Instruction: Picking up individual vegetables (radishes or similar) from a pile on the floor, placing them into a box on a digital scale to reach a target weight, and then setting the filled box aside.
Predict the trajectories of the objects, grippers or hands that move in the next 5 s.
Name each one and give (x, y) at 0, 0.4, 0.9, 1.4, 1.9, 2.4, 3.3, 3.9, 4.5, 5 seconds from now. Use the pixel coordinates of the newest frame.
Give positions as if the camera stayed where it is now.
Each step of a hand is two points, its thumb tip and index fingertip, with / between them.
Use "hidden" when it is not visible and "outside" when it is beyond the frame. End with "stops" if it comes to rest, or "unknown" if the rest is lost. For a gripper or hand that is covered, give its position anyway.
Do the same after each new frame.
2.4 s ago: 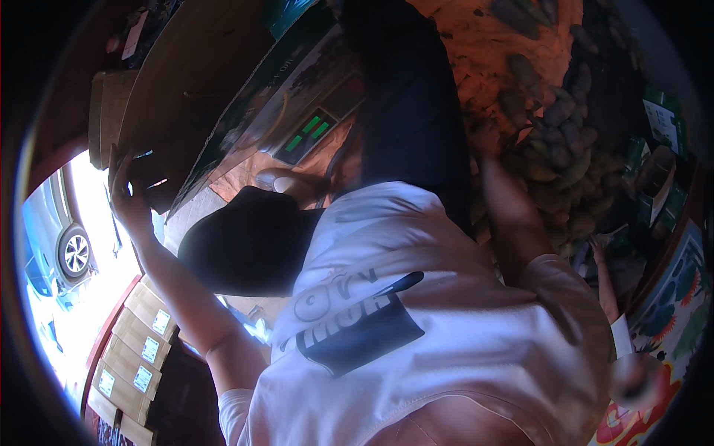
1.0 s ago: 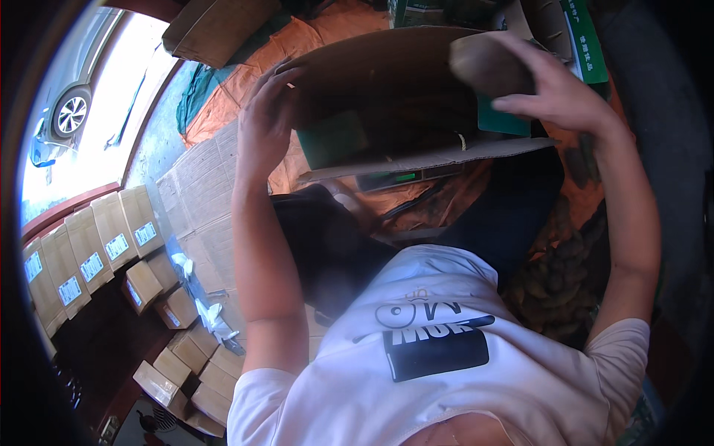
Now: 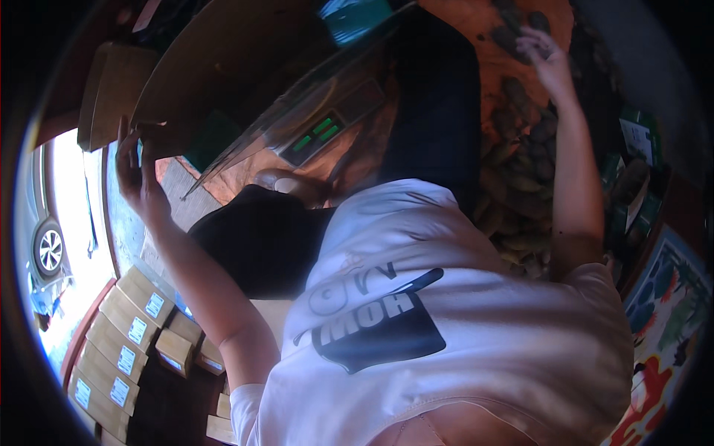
dirt-covered radish: hidden hidden hidden (509, 170) (597, 25) (281, 61) hidden hidden hidden hidden
left hand: (144, 145)/(139, 127) (104, 186)/(111, 170) (154, 185)/(151, 176) (150, 174)/(146, 162) (142, 97)/(134, 84) (168, 94)/(166, 79) (122, 120)/(129, 99) (113, 136)/(122, 122) (124, 136)/(122, 113) (120, 122)/(133, 100)
right hand: (524, 44)/(519, 28) (484, 166)/(489, 154) (484, 188)/(492, 166) (506, 165)/(523, 161) (627, 48)/(608, 18) (294, 72)/(267, 41) (523, 51)/(519, 39) (473, 153)/(482, 144) (465, 158)/(477, 146) (516, 96)/(535, 93)

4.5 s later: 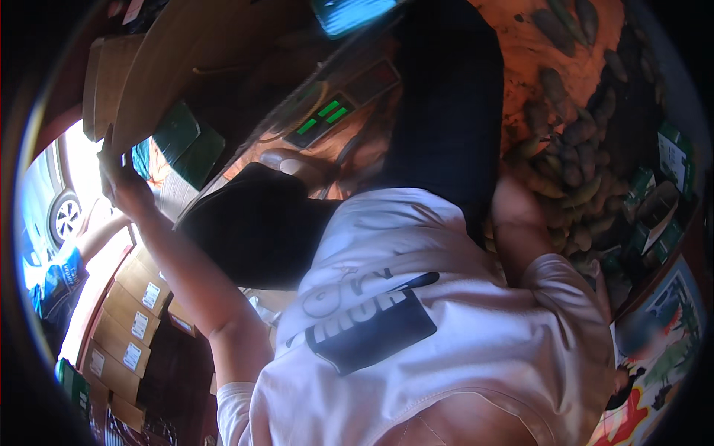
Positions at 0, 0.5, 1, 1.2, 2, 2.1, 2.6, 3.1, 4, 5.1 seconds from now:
dirt-covered radish: hidden (555, 107) hidden (257, 40) hidden hidden hidden hidden hidden hidden
white carton with radish picture: hidden hidden hidden hidden (576, 134) (576, 134) (576, 134) (579, 116) hidden hidden
left hand: (114, 149)/(109, 128) (104, 146)/(114, 120) (136, 105)/(136, 96) (137, 115)/(134, 97) (142, 114)/(139, 97) (126, 113)/(124, 98) (95, 162)/(107, 129) (104, 162)/(113, 131) (115, 138)/(121, 116) (105, 148)/(117, 123)
right hand: (489, 145)/(504, 134) (552, 93)/(574, 92) unknown

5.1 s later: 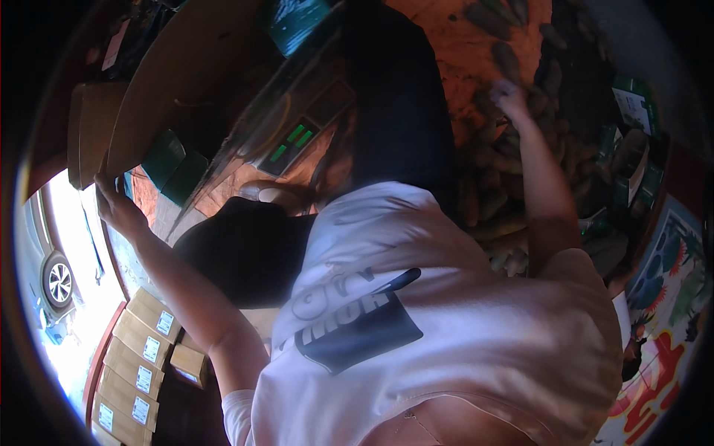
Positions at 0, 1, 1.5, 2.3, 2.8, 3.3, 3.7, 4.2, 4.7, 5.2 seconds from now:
dirt-covered radish: hidden (510, 52) outside hidden hidden hidden hidden hidden hidden hidden
long green radish: hidden hidden hidden hidden hidden hidden hidden (533, 54) (235, 7) hidden
left hand: (97, 178)/(106, 157) (93, 181)/(106, 150) (128, 137)/(125, 127) (129, 134)/(129, 123) (87, 185)/(87, 168) (102, 177)/(100, 164) (101, 177)/(99, 159) (108, 157)/(107, 139) (128, 137)/(121, 127) (124, 139)/(120, 129)
right hand: (490, 91)/(491, 82) (496, 53)/(520, 41) outside outside (503, 95)/(500, 87) (439, 177)/(441, 174) (446, 189)/(448, 175) (553, 61)/(570, 48) outside outside

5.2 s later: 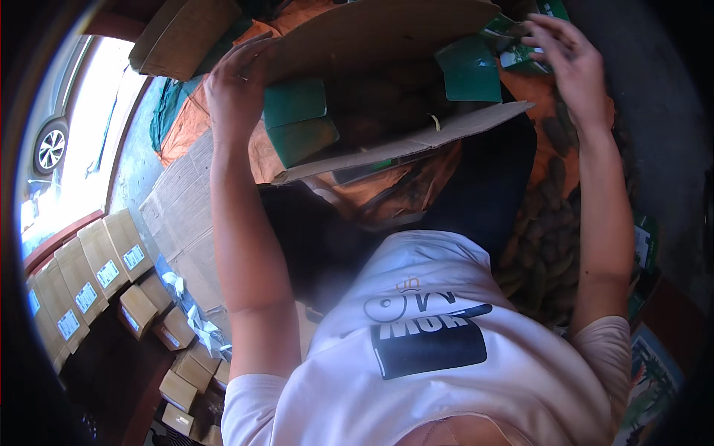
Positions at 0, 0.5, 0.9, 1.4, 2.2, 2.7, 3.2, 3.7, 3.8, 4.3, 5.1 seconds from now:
open green cardboard produce box: (385, 95) (385, 95) (385, 95) (385, 95) (377, 91) (336, 66) (231, 202) (266, 349) (267, 355) (271, 345) hidden
green and white gift box with yellow handles: (529, 50) (529, 50) (529, 50) (529, 50) (529, 50) (529, 50) (529, 50) (529, 50) (529, 50) (529, 50) (542, 21)
left hand: (267, 51)/(270, 39) (218, 46)/(228, 30) (204, 52)/(221, 35) (215, 40)/(226, 25) (282, 39)/(286, 36) (233, 48)/(227, 49) (176, 268)/(165, 257) (209, 368)/(205, 362) (224, 380)/(220, 375) (203, 344)/(185, 326) (327, 38)/(326, 19)
right hand: (537, 33)/(530, 18) (577, 169)/(576, 161) (593, 129)/(592, 119) (445, 34)/(436, 25) (503, 111)/(494, 105) (459, 43)/(441, 42) (249, 186)/(253, 186) (292, 348)/(293, 347) (288, 349)/(287, 348) (361, 128)/(348, 118) (544, 48)/(552, 47)

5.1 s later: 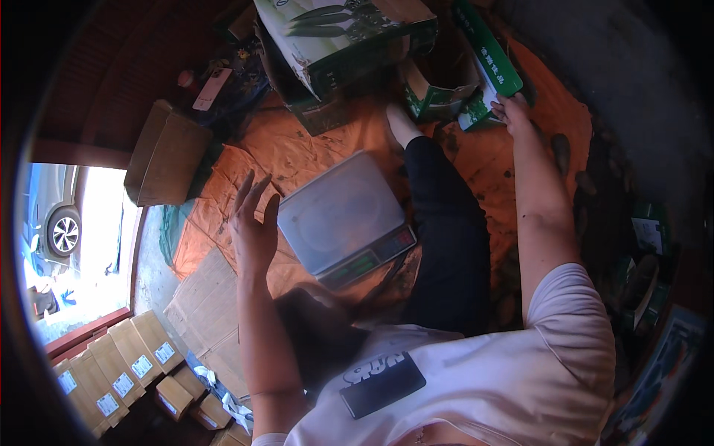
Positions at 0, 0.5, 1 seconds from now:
green and white gift box with yellow handles: (485, 67) (513, 91) (601, 107)
right hand: (496, 94)/(504, 89) (548, 108)/(546, 110) (695, 138)/(690, 135)

